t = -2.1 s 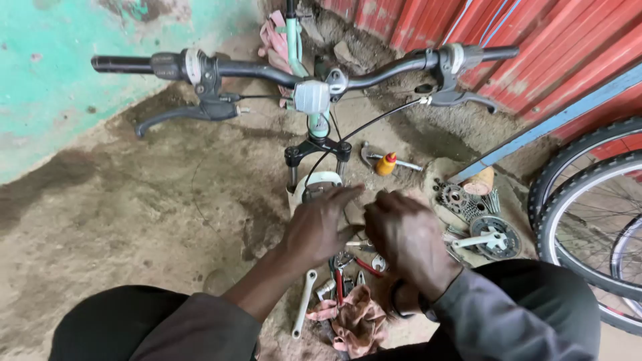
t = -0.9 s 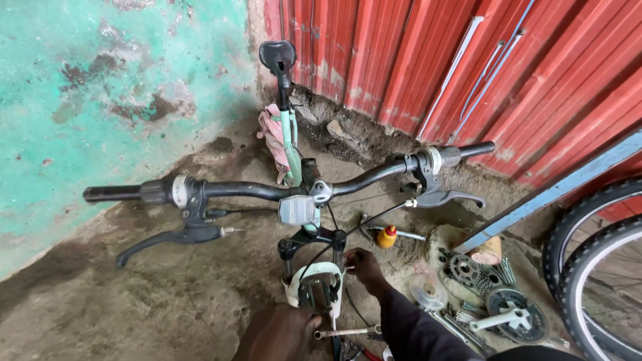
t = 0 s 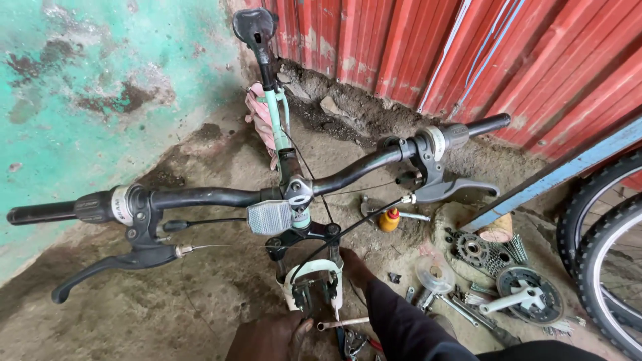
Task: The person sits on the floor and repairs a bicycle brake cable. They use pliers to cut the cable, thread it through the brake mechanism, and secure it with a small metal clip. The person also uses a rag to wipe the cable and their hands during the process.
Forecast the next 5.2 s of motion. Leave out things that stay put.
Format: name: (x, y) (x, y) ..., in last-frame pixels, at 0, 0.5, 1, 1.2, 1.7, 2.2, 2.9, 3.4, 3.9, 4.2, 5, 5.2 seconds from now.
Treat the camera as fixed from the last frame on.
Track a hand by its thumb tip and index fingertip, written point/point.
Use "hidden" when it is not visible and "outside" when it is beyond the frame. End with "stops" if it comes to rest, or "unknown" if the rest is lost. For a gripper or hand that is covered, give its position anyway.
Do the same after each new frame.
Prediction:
thin steel brake wire: hidden hidden (363, 328) (393, 310) (357, 326) outside outside outside outside (325, 357) (347, 360) outside
left hand: (306, 322)/(303, 326) (307, 335)/(298, 350) outside outside outside outside outside outside outside outside outside outside/(317, 360)
right hand: (334, 261)/(328, 257) (399, 249)/(395, 247) (405, 294)/(391, 293) (468, 273)/(464, 269) (459, 268)/(449, 260) (405, 297)/(398, 283) outside outside outside (418, 357)/(418, 355) (386, 337)/(379, 334) outside

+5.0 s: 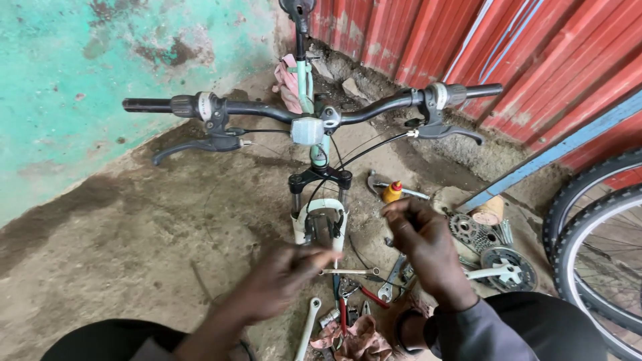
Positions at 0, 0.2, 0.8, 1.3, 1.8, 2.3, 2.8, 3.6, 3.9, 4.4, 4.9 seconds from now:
black cable housing: (213, 299) (295, 248) (290, 276) (233, 242) (220, 248) (263, 245) (236, 233) (260, 238) (256, 242) stops
thin steel brake wire: (361, 231) (340, 234) (330, 226) (296, 203) (260, 210) (288, 217) (299, 224) (316, 237) stops
left hand: (315, 249)/(332, 255) (332, 240)/(341, 225) (300, 219)/(304, 215) (214, 194)/(219, 188) (222, 200)/(234, 194) (301, 232)/(307, 234) (269, 212)/(272, 217) (306, 235)/(313, 234) (310, 237)/(307, 218) (305, 234)/(298, 214) (305, 239)/(300, 226)
right hand: (390, 220)/(385, 219) (350, 239)/(341, 233) (356, 243)/(363, 232) (401, 228)/(417, 224) (399, 252)/(385, 252) (328, 249)/(324, 254) (342, 250)/(339, 255) (327, 253)/(317, 251) (327, 254)/(318, 257) (328, 254)/(319, 257) (329, 260)/(327, 253)

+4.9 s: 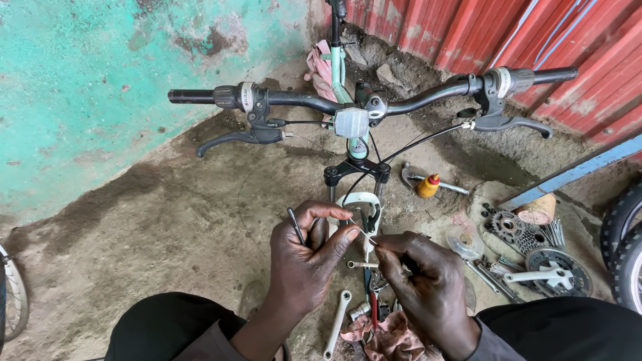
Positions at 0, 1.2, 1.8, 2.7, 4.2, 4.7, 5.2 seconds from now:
red-handled cable cutters: (374, 301) (374, 301) (385, 287) (436, 220) (397, 242) stops
black cable housing: (300, 237) (317, 232) (314, 214) (324, 212) (334, 222) stops
thin steel brake wire: (363, 233) (356, 227) (354, 210) (354, 206) (369, 216) stops
left hand: (354, 233)/(350, 220) (353, 222)/(357, 222) (342, 209)/(349, 215) (348, 206)/(353, 218) (364, 221)/(365, 218) stops
right hand: (377, 257)/(375, 249) (363, 248)/(360, 243) (377, 289)/(380, 295) (435, 234)/(436, 233) (405, 260)/(393, 208) (403, 257)/(392, 211) (398, 260)/(389, 220)

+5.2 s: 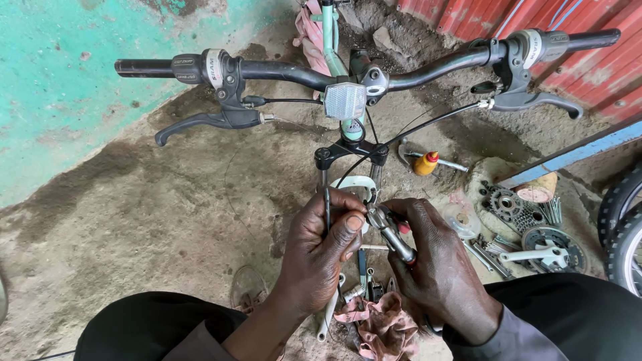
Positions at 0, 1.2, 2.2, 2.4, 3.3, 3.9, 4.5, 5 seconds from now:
red-handled cable cutters: (394, 238) (406, 231) (396, 239) (396, 247) (403, 240) (402, 224) stops
black cable housing: (328, 219) (327, 222) (328, 217) (327, 217) (339, 308) (343, 309) stops
thin steel brake wire: (366, 213) (366, 215) (369, 216) (371, 215) (361, 206) (373, 201) stops
left hand: (358, 220)/(362, 217) (356, 223)/(359, 218) (361, 221)/(362, 219) (361, 221)/(366, 217) (352, 214)/(357, 205) (358, 205)/(367, 203) stops
right hand: (396, 257)/(386, 212) (375, 248)/(398, 259) (384, 245)/(382, 199) (383, 259)/(376, 214) (390, 243)/(393, 198) (407, 236)/(400, 176) (396, 236)/(392, 177) (392, 241)/(389, 190)

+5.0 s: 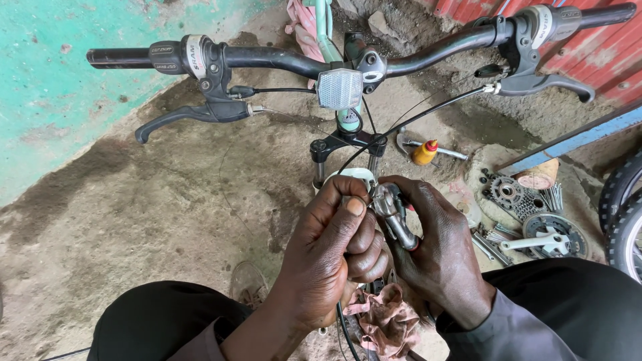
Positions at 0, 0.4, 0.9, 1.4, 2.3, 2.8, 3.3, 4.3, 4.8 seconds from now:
red-handled cable cutters: (398, 224) (400, 229) (405, 255) (403, 256) (407, 241) (409, 240) (411, 242) stops
black cable housing: (342, 321) (339, 324) (339, 319) (340, 314) (364, 318) (370, 320) (367, 320) (366, 325) (350, 331)
thin steel brake wire: (370, 202) (372, 205) (367, 204) (369, 205) (386, 198) (391, 197) (392, 200) (397, 202) (397, 202)
left hand: (356, 205)/(365, 202) (358, 209)/(367, 203) (367, 217)/(363, 207) (358, 211)/(366, 211) (374, 203)/(380, 199) (378, 206)/(385, 199) (381, 209)/(385, 202) (386, 208)/(388, 208) (387, 212)/(388, 212)
right hand: (391, 240)/(386, 186) (389, 244)/(378, 196) (397, 277)/(373, 264) (398, 278)/(390, 210) (403, 261)/(401, 204) (404, 261)/(401, 208) (401, 258)/(399, 217) (411, 265)/(409, 194) (399, 251)/(405, 202)

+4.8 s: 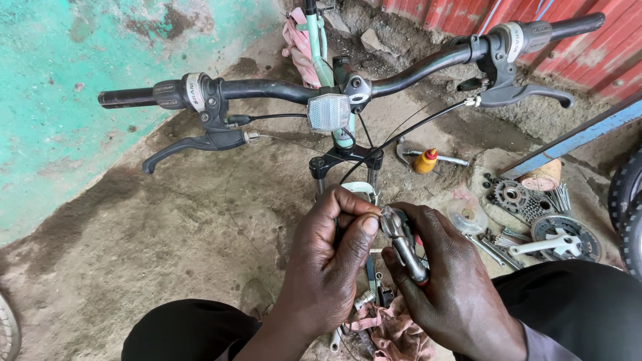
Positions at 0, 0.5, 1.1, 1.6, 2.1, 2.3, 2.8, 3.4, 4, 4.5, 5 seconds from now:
red-handled cable cutters: (405, 250) (484, 250) (471, 236) (410, 247) (403, 250) (404, 250) (404, 253) (404, 254) (439, 232) (457, 220) (431, 229)
black cable housing: (343, 339) (357, 322) (340, 274) (326, 238) (322, 235) (324, 236) (327, 239) (329, 241) (327, 331) (303, 323) (303, 317)
thin steel brake wire: (382, 215) (383, 226) (395, 235) (376, 218) (372, 214) (373, 216) (374, 223) (376, 227) (369, 218) (348, 212) (347, 212)
left hand: (373, 225)/(374, 224) (377, 232)/(377, 237) (385, 253)/(388, 247) (362, 239)/(363, 237) (361, 230)/(364, 228) (362, 234)/(371, 224) (363, 239)/(370, 234) (367, 242)/(372, 238) (358, 229)/(358, 225) (338, 228)/(343, 227) (332, 219)/(340, 216)
right hand: (390, 260)/(394, 213) (409, 248)/(438, 208) (407, 237)/(421, 210) (388, 265)/(374, 240) (382, 273)/(374, 231) (379, 270)/(370, 231) (385, 268)/(382, 236) (374, 270)/(386, 270) (398, 241)/(389, 237) (443, 197)/(427, 217) (446, 199)/(402, 226)

